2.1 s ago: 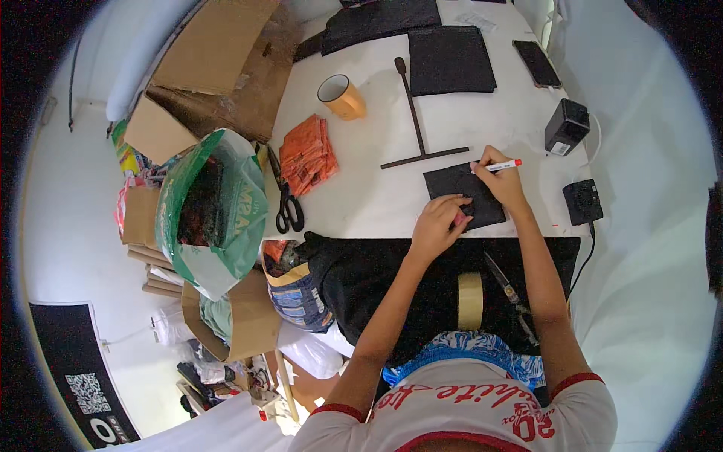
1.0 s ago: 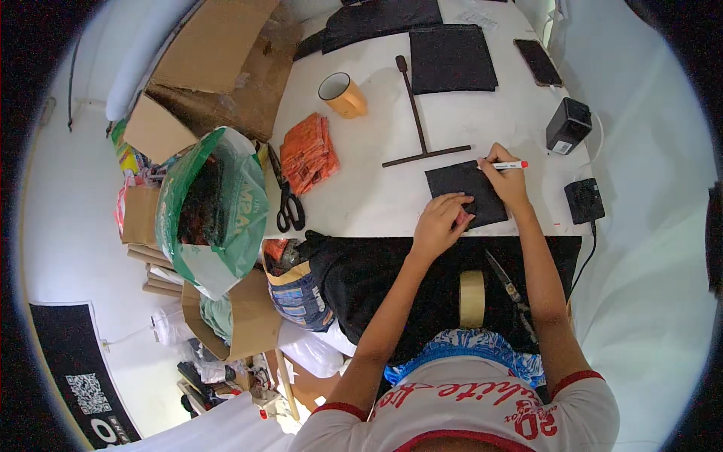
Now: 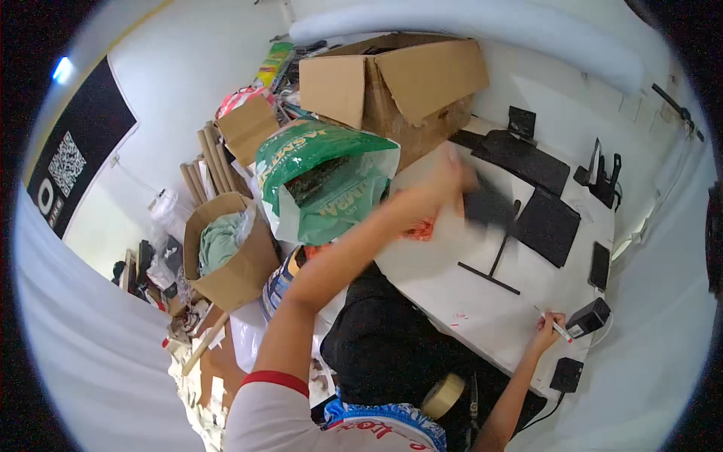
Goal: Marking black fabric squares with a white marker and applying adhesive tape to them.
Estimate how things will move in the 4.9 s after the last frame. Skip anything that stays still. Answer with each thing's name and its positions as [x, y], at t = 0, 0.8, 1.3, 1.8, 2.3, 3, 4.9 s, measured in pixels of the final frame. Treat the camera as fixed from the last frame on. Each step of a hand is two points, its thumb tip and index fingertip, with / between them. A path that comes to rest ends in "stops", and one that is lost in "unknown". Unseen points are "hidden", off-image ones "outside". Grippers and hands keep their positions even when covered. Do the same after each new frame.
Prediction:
white marker with red end: [556, 327] [558, 311] [571, 328] [533, 333] [559, 316] [562, 303] [562, 303]
black plastic mailer bag: [548, 226] [548, 226] [548, 226] [548, 226] [548, 226] [553, 224] [486, 306]
T-handle socket wrench: [503, 247] [503, 247] [503, 247] [503, 247] [503, 247] [503, 236] [499, 215]
left hand: [469, 179]/[464, 168] [484, 331]/[487, 329] [505, 339]/[508, 332] [492, 358]/[478, 381] [486, 352]/[489, 346] [505, 290]/[514, 275] [470, 293]/[470, 295]
right hand: [551, 309]/[550, 320] [570, 307]/[557, 312] [565, 318]/[542, 332] [502, 345]/[489, 357] [548, 332]/[564, 327] [533, 243]/[535, 240] [487, 329]/[495, 320]

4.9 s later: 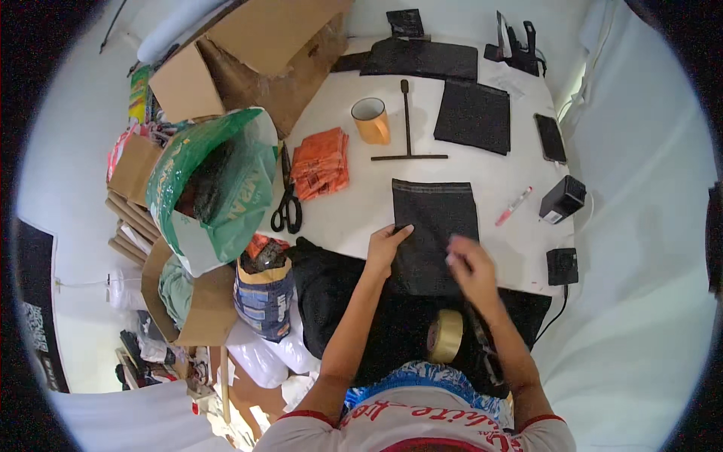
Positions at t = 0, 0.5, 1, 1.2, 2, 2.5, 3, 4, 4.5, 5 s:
black plastic mailer bag: hidden hidden [392, 213] [394, 209] [402, 233] [364, 212] [421, 233] [418, 240] [425, 235] [422, 241]
black plastic mailer bag: [435, 235] [420, 242] [429, 246] [434, 235] [460, 218] [448, 215] [481, 132] [463, 129] stops
left hand: [411, 226]/[413, 228] [403, 235]/[398, 234] [389, 244]/[389, 246] [395, 241]/[395, 242] [383, 236]/[385, 235] [338, 175]/[341, 165] [374, 238]/[375, 225] [420, 226]/[418, 213] [403, 190]/[400, 189] [442, 214]/[440, 206]
right hand: [448, 260]/[452, 247] [449, 227]/[457, 227] [465, 218]/[471, 223] [469, 215]/[474, 221] [505, 199]/[505, 204] [487, 188]/[490, 184] [513, 116]/[526, 112] [448, 213]/[447, 212] [452, 212]/[450, 209] [446, 216]/[443, 214]

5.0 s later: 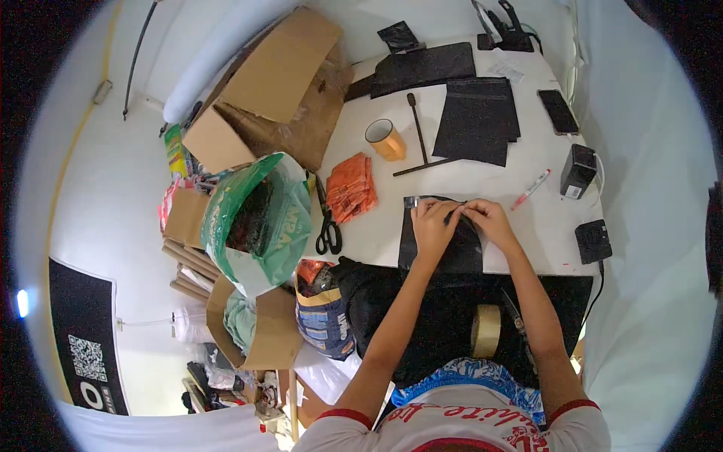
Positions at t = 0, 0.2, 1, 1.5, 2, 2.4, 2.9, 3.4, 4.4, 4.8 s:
black plastic mailer bag: [447, 240] [454, 241] [448, 233] [449, 236] [429, 244] [445, 242] [453, 235] [444, 236] [442, 242] [441, 246]
left hand: [460, 211]/[456, 204] [454, 206]/[451, 202] [405, 188]/[403, 185] [299, 349]/[293, 347] [389, 216]/[377, 212] [421, 210]/[412, 209] [419, 200]/[417, 202] [416, 202]/[418, 207] [409, 209]/[415, 208] [413, 224]/[416, 221]
right hand: [467, 212]/[464, 210] [470, 209]/[467, 208] [469, 204]/[474, 208] [479, 195]/[484, 199] [466, 199]/[470, 200] [477, 191]/[476, 191] [479, 188]/[473, 182] [482, 190]/[481, 181] [488, 195]/[487, 194] [491, 211]/[489, 208]

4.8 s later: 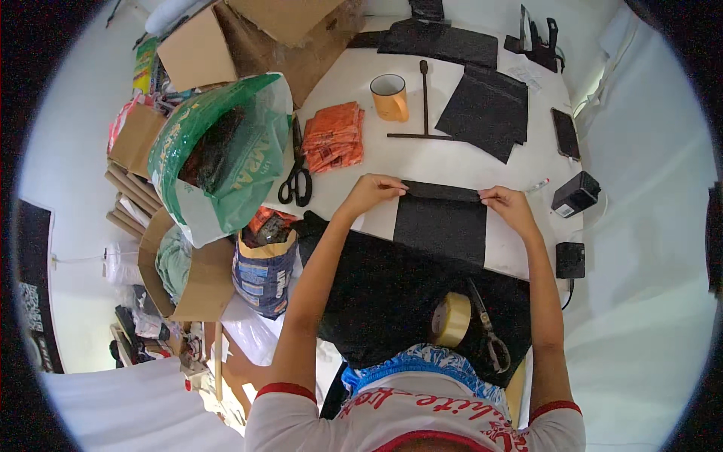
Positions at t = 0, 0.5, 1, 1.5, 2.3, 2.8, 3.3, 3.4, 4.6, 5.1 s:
black plastic mailer bag: [442, 224] [440, 223] [444, 220] [457, 209] [480, 208] [480, 208] [480, 208] [480, 208] [447, 225] [468, 226]
orange packet: hidden hidden hidden [335, 133] [414, 132] [534, 258] [527, 242] stops
left hand: [400, 192]/[404, 190] [401, 198]/[405, 192] [440, 215]/[441, 190] [420, 181]/[399, 163] [364, 119]/[366, 137] [487, 237]/[484, 228] [449, 261]/[462, 242] [444, 260]/[454, 246] [448, 257]/[449, 248] [442, 229]/[439, 222]
right hand: [486, 201]/[484, 197] [486, 210]/[484, 204] [445, 220]/[450, 192] [480, 243]/[488, 220] [518, 252]/[505, 227] [555, 271]/[556, 256] [541, 270]/[555, 256] [523, 267]/[526, 257] [468, 256]/[466, 264] [533, 265]/[545, 271]

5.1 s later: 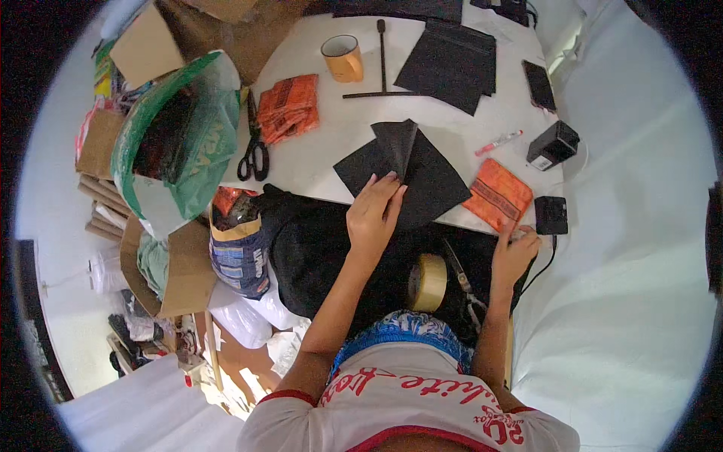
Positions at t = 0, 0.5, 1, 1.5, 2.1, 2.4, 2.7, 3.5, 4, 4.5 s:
black plastic mailer bag: [404, 176] [409, 185] [408, 194] [434, 221] [413, 233] [415, 229] [414, 227] [434, 169] [442, 173] [464, 163]
orange packet: [498, 195] [500, 230] [459, 215] hidden hidden hidden hidden hidden hidden hidden
left hand: [400, 187]/[395, 179] [369, 181]/[366, 176] [406, 205]/[404, 197] [404, 256]/[389, 227] [356, 170]/[387, 152] [358, 179]/[377, 168] [364, 180]/[379, 172] [349, 182]/[379, 160] [351, 198]/[378, 178] [397, 180]/[416, 165]
right hand: [508, 221]/[522, 227] [506, 261]/[511, 249] [485, 234]/[475, 200] [462, 190]/[450, 173] [456, 210]/[447, 195] [462, 191]/[455, 176] [468, 190]/[466, 172] [484, 191]/[471, 173] [458, 157]/[452, 140] [491, 187]/[483, 175]

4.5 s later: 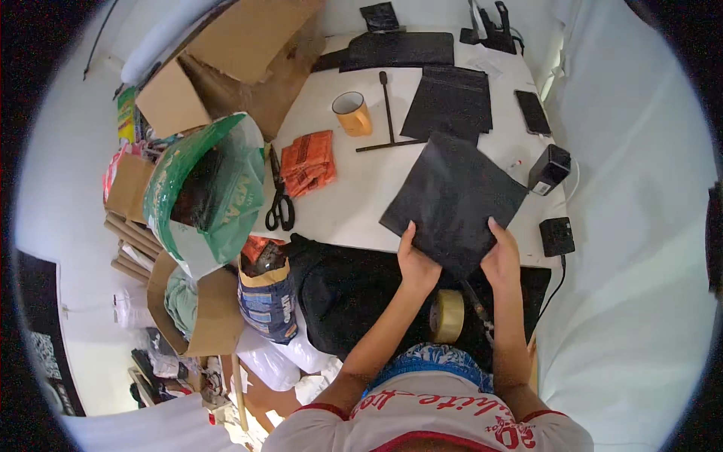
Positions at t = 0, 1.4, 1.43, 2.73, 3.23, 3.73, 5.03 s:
black plastic mailer bag: [454, 203] [444, 208] [443, 208] [445, 223] [443, 226] [442, 225] [426, 222]
left hand: [409, 224]/[426, 210] [412, 179]/[408, 183] [411, 178]/[409, 182] [401, 204]/[404, 205] [399, 225]/[405, 223] [472, 249]/[473, 223] [452, 248]/[450, 226]
right hand: [493, 220]/[486, 211] [476, 182]/[478, 182] [476, 182]/[478, 182] [490, 207]/[481, 201] [490, 221]/[480, 216] [491, 224]/[481, 219] [387, 148]/[399, 146]

